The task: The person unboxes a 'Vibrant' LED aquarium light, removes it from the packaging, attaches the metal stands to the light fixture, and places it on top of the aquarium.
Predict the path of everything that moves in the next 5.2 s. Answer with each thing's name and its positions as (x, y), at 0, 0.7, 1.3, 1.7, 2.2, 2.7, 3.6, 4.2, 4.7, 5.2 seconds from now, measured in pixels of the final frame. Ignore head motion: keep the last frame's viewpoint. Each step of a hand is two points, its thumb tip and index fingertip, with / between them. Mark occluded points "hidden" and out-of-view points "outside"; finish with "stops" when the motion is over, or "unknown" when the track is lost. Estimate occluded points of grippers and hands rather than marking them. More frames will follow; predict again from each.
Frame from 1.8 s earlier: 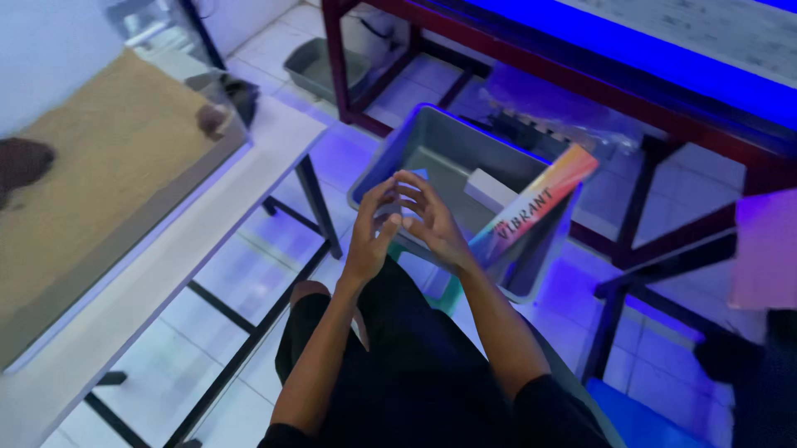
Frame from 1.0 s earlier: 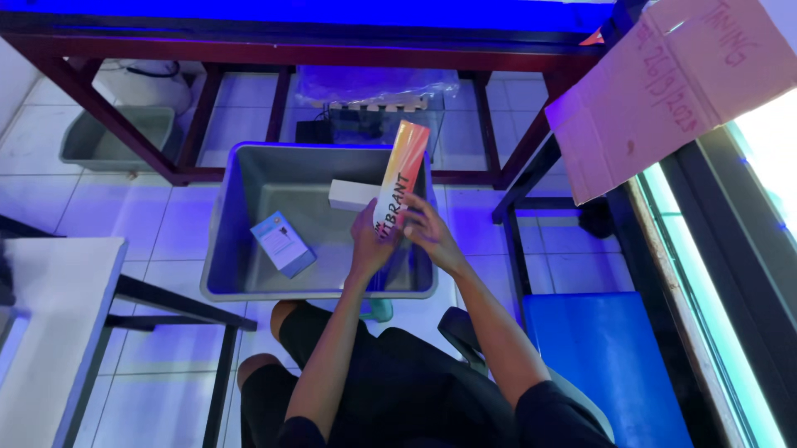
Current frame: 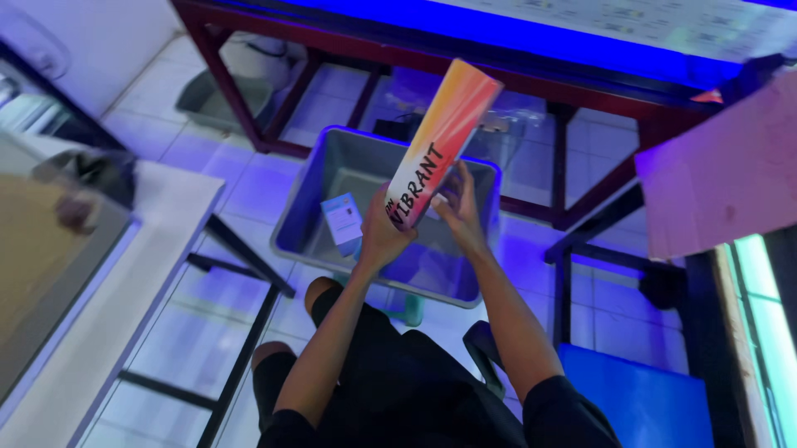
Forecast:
colorful Vibrant cardboard box: (418, 178) (250, 283) outside outside outside outside outside outside outside outside
left hand: (415, 228)/(394, 182) (278, 345)/(207, 310) outside outside outside outside outside outside outside outside
right hand: (431, 199)/(460, 160) (263, 252)/(259, 218) outside/(111, 446) outside outside outside outside outside outside outside

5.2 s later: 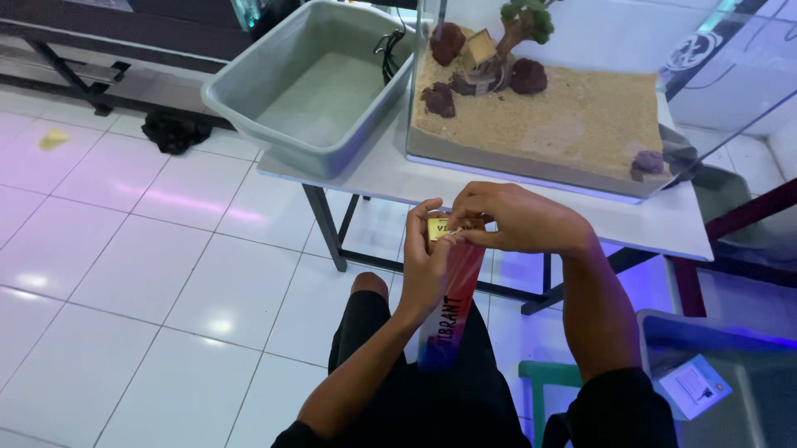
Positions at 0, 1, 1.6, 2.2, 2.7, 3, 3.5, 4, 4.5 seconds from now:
colorful Vibrant cardboard box: (453, 299) (395, 307) (412, 298) (447, 300) (484, 297) (503, 294) (510, 293) (499, 289) (493, 289)
left hand: (449, 240)/(439, 202) (385, 231)/(369, 201) (408, 227)/(396, 201) (440, 225)/(453, 217) (500, 238)/(476, 192) (519, 229)/(503, 188) (530, 228)/(536, 228) (498, 211)/(477, 209) (490, 222)/(473, 233)
right hand: (460, 238)/(455, 229) (385, 231)/(377, 233) (413, 207)/(403, 198) (479, 184)/(463, 174) (527, 217)/(505, 196) (525, 247)/(518, 222) (545, 255)/(561, 230) (543, 247)/(551, 238) (512, 266)/(535, 239)

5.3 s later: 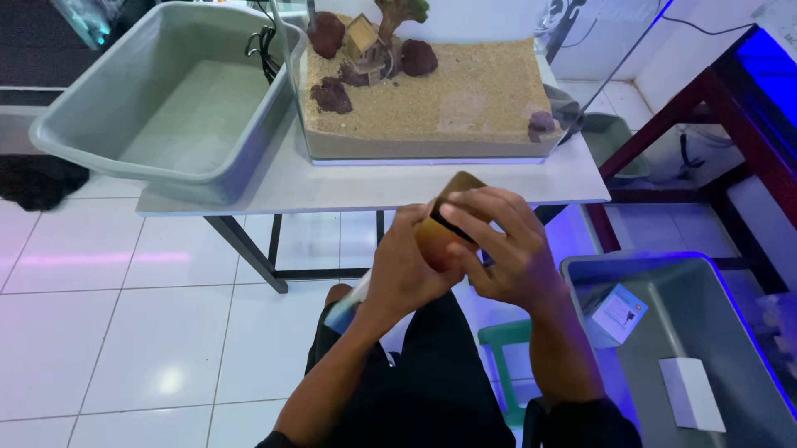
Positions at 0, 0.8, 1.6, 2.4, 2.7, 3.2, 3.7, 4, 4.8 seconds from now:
colorful Vibrant cardboard box: (423, 249) (315, 293) (235, 264) (136, 311) (112, 320) (125, 310) (124, 305) (124, 304) (130, 298)
left hand: (467, 262)/(428, 213) (421, 266)/(389, 217) (255, 296)/(261, 296) (162, 316)/(158, 301) (147, 323)/(137, 307) (164, 309)/(149, 297) (159, 308)/(146, 295) (164, 304)/(149, 292) (169, 297)/(155, 286)
right hand: (443, 244)/(441, 213) (388, 259)/(377, 206) (320, 228)/(337, 179) (278, 250)/(287, 193) (267, 250)/(274, 194) (284, 233)/(283, 184) (286, 229)/(281, 183) (284, 228)/(281, 181) (292, 224)/(287, 179)

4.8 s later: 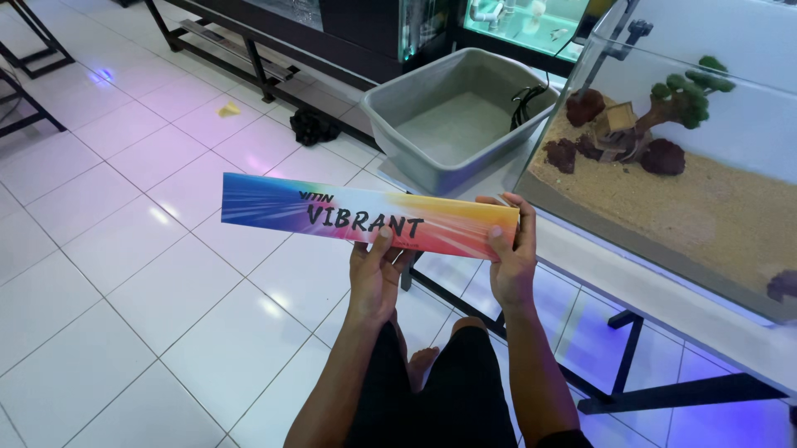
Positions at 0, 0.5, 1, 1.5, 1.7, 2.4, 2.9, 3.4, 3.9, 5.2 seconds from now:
colorful Vibrant cardboard box: (370, 215) (375, 216) (386, 203) (475, 210) (505, 219) (550, 239) (481, 217) (381, 209) (330, 217) (429, 203)
black LED aquarium light with cord: hidden hidden hidden hidden hidden hidden hidden hidden (502, 256) (597, 289)
clear plastic sleeve: hidden hidden hidden hidden hidden hidden hidden hidden (507, 252) (598, 286)
left hand: (388, 229)/(379, 218) (394, 232)/(385, 219) (416, 226)/(402, 210) (500, 245)/(482, 215) (526, 251)/(511, 219) (559, 273)/(553, 241) (501, 250)/(491, 216) (403, 233)/(391, 205) (350, 231)/(339, 215) (447, 223)/(439, 213)
right hand: (494, 227)/(508, 195) (526, 231)/(525, 199) (515, 254)/(523, 239) (578, 306)/(587, 272) (619, 331)/(616, 305) (699, 364)/(693, 339) (609, 299)/(608, 279) (530, 269)/(522, 254) (527, 253)/(512, 253) (565, 315)/(585, 285)

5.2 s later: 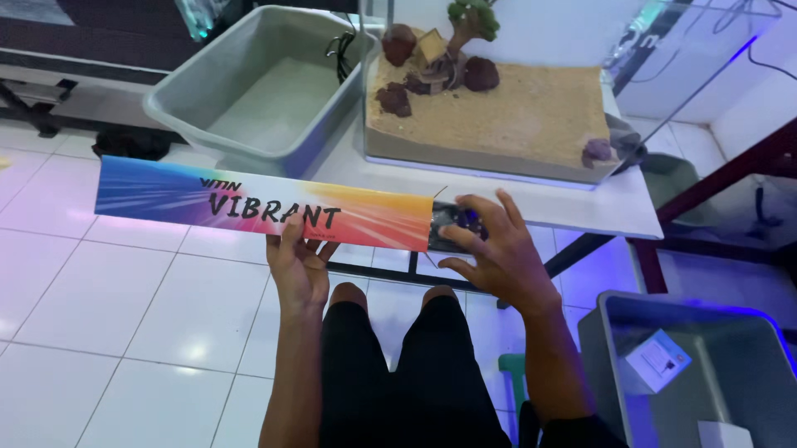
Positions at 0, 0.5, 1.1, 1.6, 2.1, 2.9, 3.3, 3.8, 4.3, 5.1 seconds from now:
colorful Vibrant cardboard box: (265, 205) (336, 189) (385, 182) (380, 168) (387, 172) (348, 168) (404, 191) (436, 189) (443, 188) (443, 188)
black LED aquarium light with cord: (453, 227) (499, 242) (539, 258) (545, 262) (566, 273) (598, 293) (531, 251) (475, 238) (436, 237) (349, 240)
clear plastic sleeve: (453, 224) (500, 240) (540, 255) (543, 258) (563, 271) (590, 288) (523, 247) (468, 234) (430, 234) (344, 239)
left hand: (293, 219)/(284, 209) (360, 205)/(352, 200) (412, 201)/(398, 198) (407, 189)/(396, 184) (414, 190)/(402, 186) (397, 176)/(370, 176) (415, 201)/(401, 200) (396, 229)/(414, 220) (392, 221)/(407, 194) (299, 227)/(304, 212)
right hand: (438, 260)/(441, 229) (491, 265)/(479, 240) (540, 281)/(516, 254) (576, 297)/(548, 262) (616, 319)/(585, 283) (639, 353)/(630, 321) (585, 294)/(566, 272) (531, 271)/(499, 252) (483, 264)/(448, 242) (467, 264)/(473, 230)

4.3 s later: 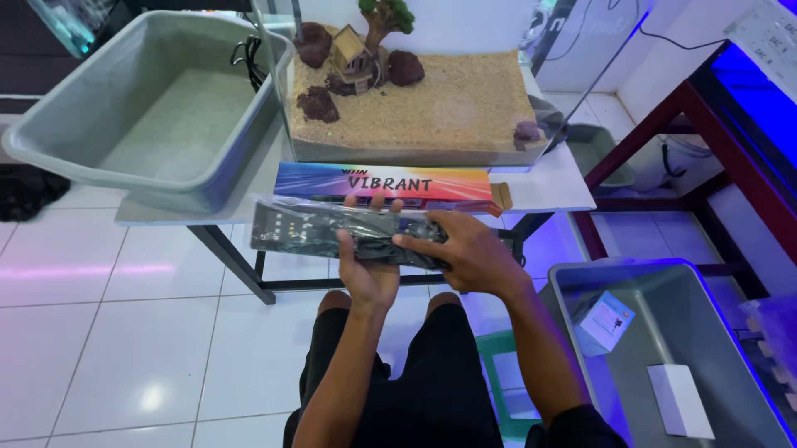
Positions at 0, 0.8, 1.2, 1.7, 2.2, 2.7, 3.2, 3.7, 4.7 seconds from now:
black LED aquarium light with cord: (386, 236) (292, 255) (287, 259) (280, 259) (306, 247) (316, 249) (320, 249) (337, 250) (404, 240)
clear plastic sleeve: (379, 234) (286, 255) (280, 259) (273, 259) (296, 247) (285, 251) (269, 254) (275, 247) (150, 266)
left hand: (336, 227)/(349, 195) (233, 249)/(236, 232) (228, 253)/(228, 225) (207, 257)/(214, 232) (263, 240)/(271, 213) (229, 241)/(232, 217) (223, 237)/(234, 226) (243, 229)/(251, 215) (102, 256)/(103, 255)
right hand: (437, 256)/(399, 239) (421, 259)/(422, 224) (417, 243)/(414, 222) (424, 252)/(414, 233) (422, 234)/(416, 245) (440, 236)/(429, 243) (419, 253)/(428, 214) (422, 266)/(394, 218) (490, 272)/(453, 238)

